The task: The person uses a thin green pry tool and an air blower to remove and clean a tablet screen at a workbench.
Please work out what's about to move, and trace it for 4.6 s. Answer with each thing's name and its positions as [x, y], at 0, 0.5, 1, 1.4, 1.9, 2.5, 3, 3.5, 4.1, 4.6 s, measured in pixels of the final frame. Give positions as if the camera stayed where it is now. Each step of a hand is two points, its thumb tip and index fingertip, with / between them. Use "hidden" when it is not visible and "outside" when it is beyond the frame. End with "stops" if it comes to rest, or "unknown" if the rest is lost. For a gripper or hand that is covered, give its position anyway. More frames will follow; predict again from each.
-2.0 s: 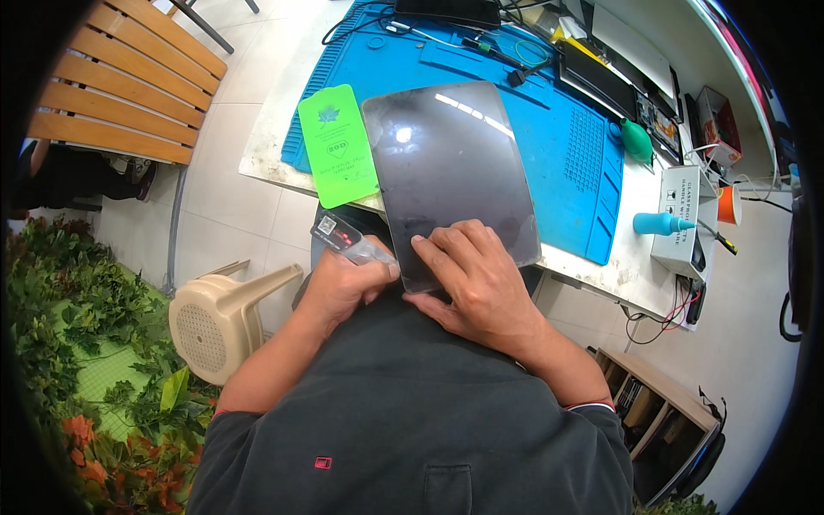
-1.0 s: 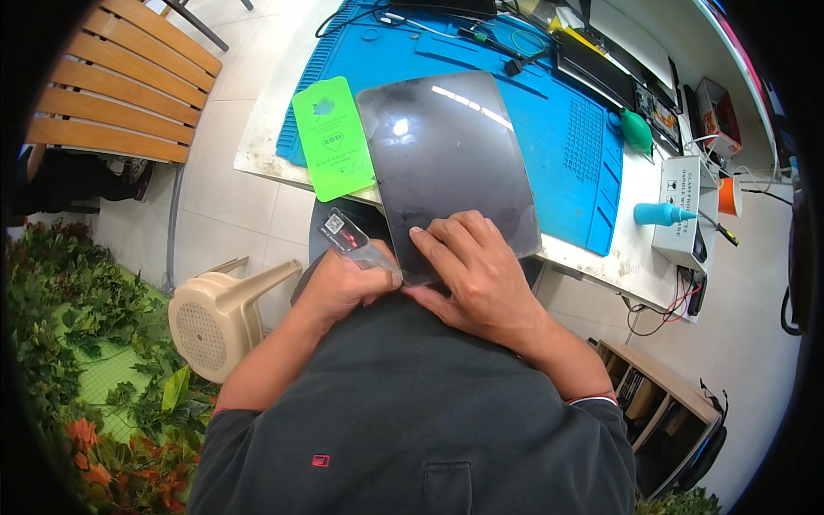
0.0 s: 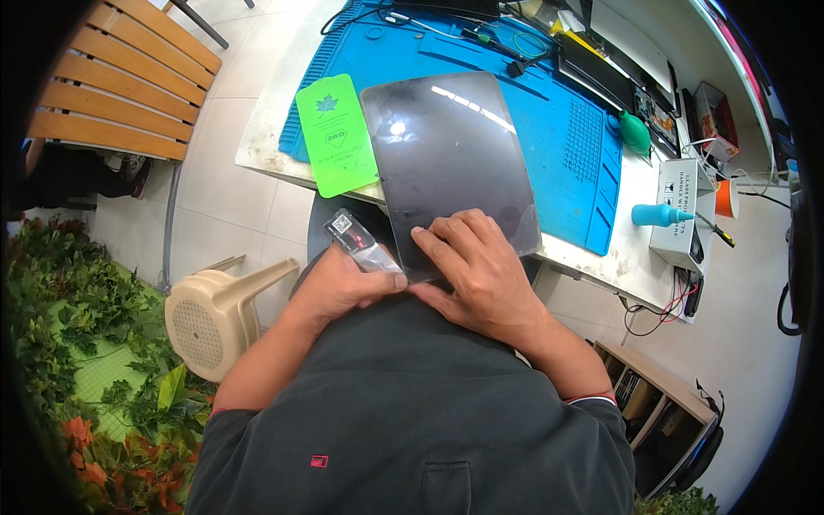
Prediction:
thin green pry card with leaf logo: [337, 136] [337, 136] [337, 136] [337, 136] [334, 136] [328, 133] [330, 144] [336, 160] [341, 182] [342, 198]
left hand: [405, 282]/[392, 273] [397, 286]/[396, 272] [370, 249]/[376, 253] [316, 192]/[337, 207] [342, 173]/[343, 189] [369, 173]/[363, 181] [370, 186]/[365, 194] [373, 206]/[367, 208] [380, 232]/[374, 230] [385, 245]/[378, 239]
right hand: [423, 289]/[420, 236] [420, 294]/[407, 272] [416, 294]/[405, 272] [414, 293]/[406, 274] [414, 293]/[408, 275] [411, 290]/[408, 276] [410, 290]/[409, 275] stops

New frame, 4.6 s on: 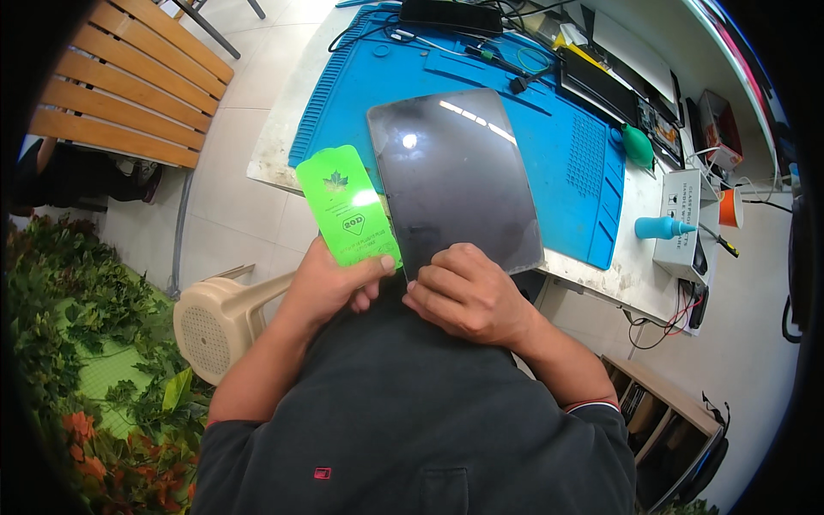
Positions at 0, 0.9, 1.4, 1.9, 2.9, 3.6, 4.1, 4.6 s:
thin green pry card with leaf logo: [349, 212] [349, 212] [345, 219] [341, 225] [345, 226] [350, 240] [350, 247] [350, 255]
left hand: [390, 259]/[384, 253] [396, 256]/[385, 230] [395, 256]/[384, 241] [395, 258]/[385, 247] [398, 268]/[387, 257] [399, 279]/[391, 270] [402, 288]/[391, 272] [405, 291]/[395, 281]

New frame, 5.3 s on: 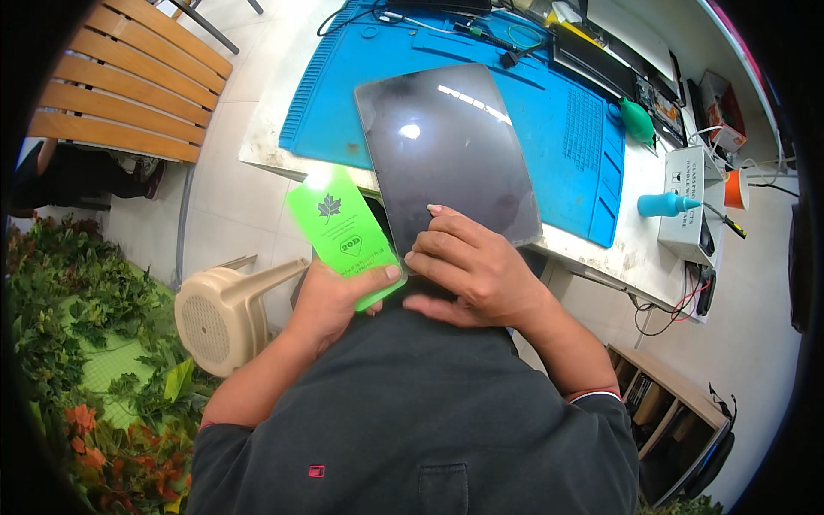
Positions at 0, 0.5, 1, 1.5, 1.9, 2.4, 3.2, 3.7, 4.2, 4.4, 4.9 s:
thin green pry card with leaf logo: [345, 234] [353, 224] [341, 203] [328, 168] [320, 141] [323, 121] [328, 88] [325, 70] [328, 56] [329, 52] [341, 44]
left hand: [396, 269]/[387, 253] [397, 264]/[385, 239] [390, 240]/[377, 220] [377, 200]/[367, 195] [370, 170]/[356, 171] [367, 152]/[354, 156] [357, 123]/[347, 126] [351, 105]/[343, 107] [353, 91]/[344, 94] [354, 88]/[345, 93] [367, 80]/[353, 88]
right hand: [420, 289]/[413, 255] [395, 117]/[409, 80] [391, 106]/[405, 82] [395, 104]/[403, 78] stops

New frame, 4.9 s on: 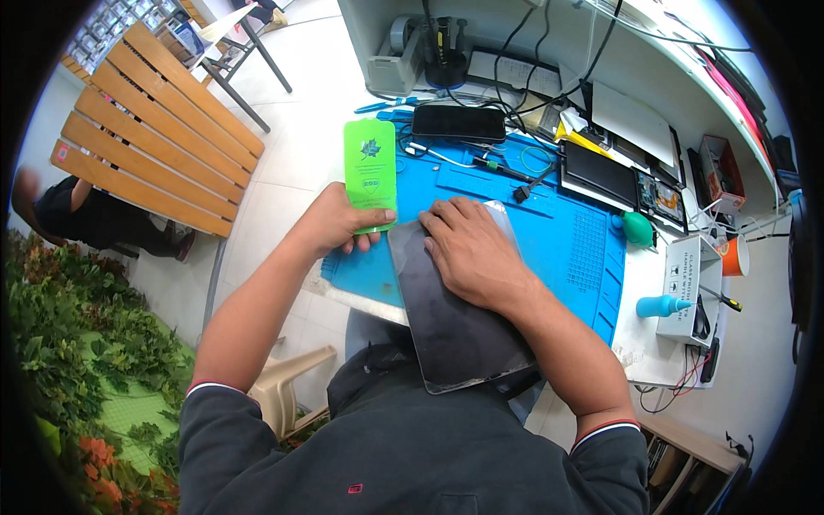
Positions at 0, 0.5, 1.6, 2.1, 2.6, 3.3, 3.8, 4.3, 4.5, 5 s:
black-screen tablet: [461, 297] [464, 299] [464, 295] [467, 299] [466, 308] [466, 210] [486, 189] [484, 192] [484, 193] [502, 183]
thin green pry card with leaf logo: [371, 176] [398, 168] [400, 168] [407, 164] [408, 163] [404, 42] [401, 67] [398, 68] [401, 67] [441, 29]
left hand: [395, 216]/[383, 219] [412, 214]/[396, 216] [404, 220]/[389, 216] [406, 218]/[394, 210] [408, 221]/[403, 207] [390, 96]/[393, 87] [394, 115]/[394, 105] [391, 114]/[390, 106] [397, 112]/[394, 104] [440, 110]/[424, 94]
right hand: [432, 243]/[430, 220] [437, 225]/[426, 219] [511, 383]/[519, 373] [502, 363]/[477, 354] [501, 373]/[474, 360] [500, 317]/[485, 263] [523, 296]/[498, 255] [493, 318]/[481, 259] [484, 325]/[465, 272] [520, 323]/[507, 288]

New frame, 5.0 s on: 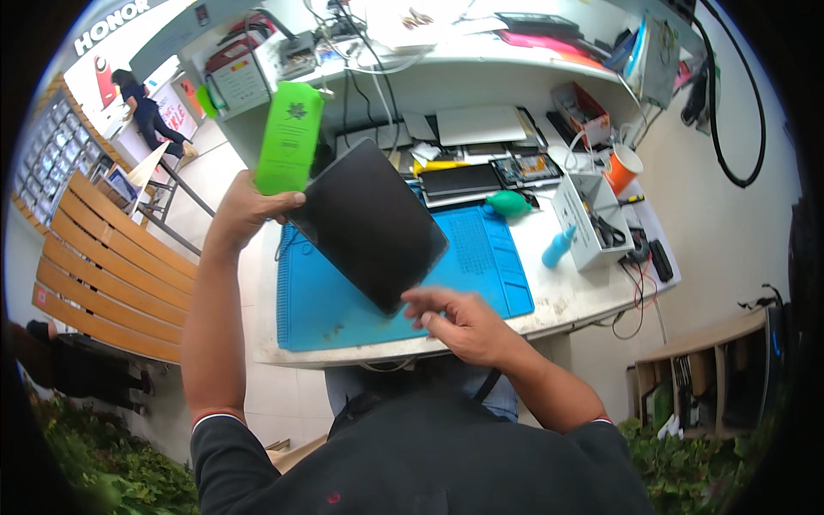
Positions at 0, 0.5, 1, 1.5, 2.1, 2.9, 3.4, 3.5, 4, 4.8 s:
black-screen tablet: [368, 225] [378, 228] [378, 226] [378, 227] [379, 229] [379, 231] stops
thin green pry card with leaf logo: [288, 143] [330, 108] [323, 120] [311, 129] [270, 161] [251, 181] [247, 216] [257, 241] [281, 280] [278, 271]
left hand: [305, 196]/[296, 190] [334, 178]/[332, 162] [330, 182]/[331, 174] [321, 195]/[324, 193] [312, 217]/[311, 203] [310, 221]/[306, 204] [319, 233]/[307, 219] [322, 240]/[309, 227] [337, 254]/[328, 246] [342, 249]/[332, 241]
right hand: [424, 314]/[405, 296] [371, 189]/[354, 155] [357, 222]/[347, 176] [316, 253]/[339, 188] [326, 245]/[340, 195] [325, 246]/[329, 205] [337, 246]/[332, 212] [339, 247]/[335, 215] [349, 253]/[343, 218] [348, 257]/[342, 225]

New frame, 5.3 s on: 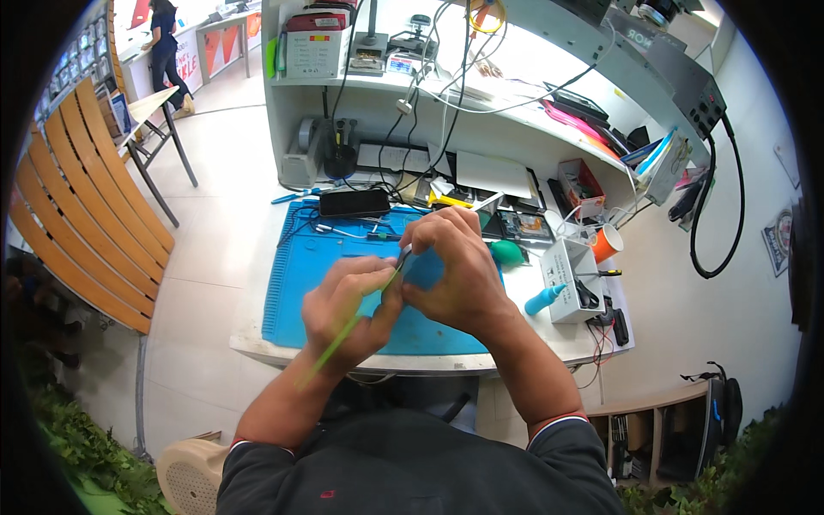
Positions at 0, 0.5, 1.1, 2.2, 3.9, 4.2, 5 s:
black-screen tablet: [431, 245] [444, 264] [448, 265] [423, 245] [417, 269] [416, 272] [417, 283]
thin green pry card with leaf logo: [348, 328] [417, 377] [428, 378] [338, 246] [372, 366] [372, 366] [363, 364]
left hand: [397, 280]/[389, 275] [421, 311]/[411, 295] [425, 314]/[414, 298] [394, 236]/[388, 230] [402, 298]/[388, 280] [400, 300]/[388, 282] [398, 301]/[391, 287]
right hand: [403, 277]/[416, 250] [412, 292]/[445, 270] [414, 295]/[451, 271] [444, 232]/[417, 210] [449, 284]/[426, 274] [450, 286]/[426, 277] [453, 298]/[429, 288]

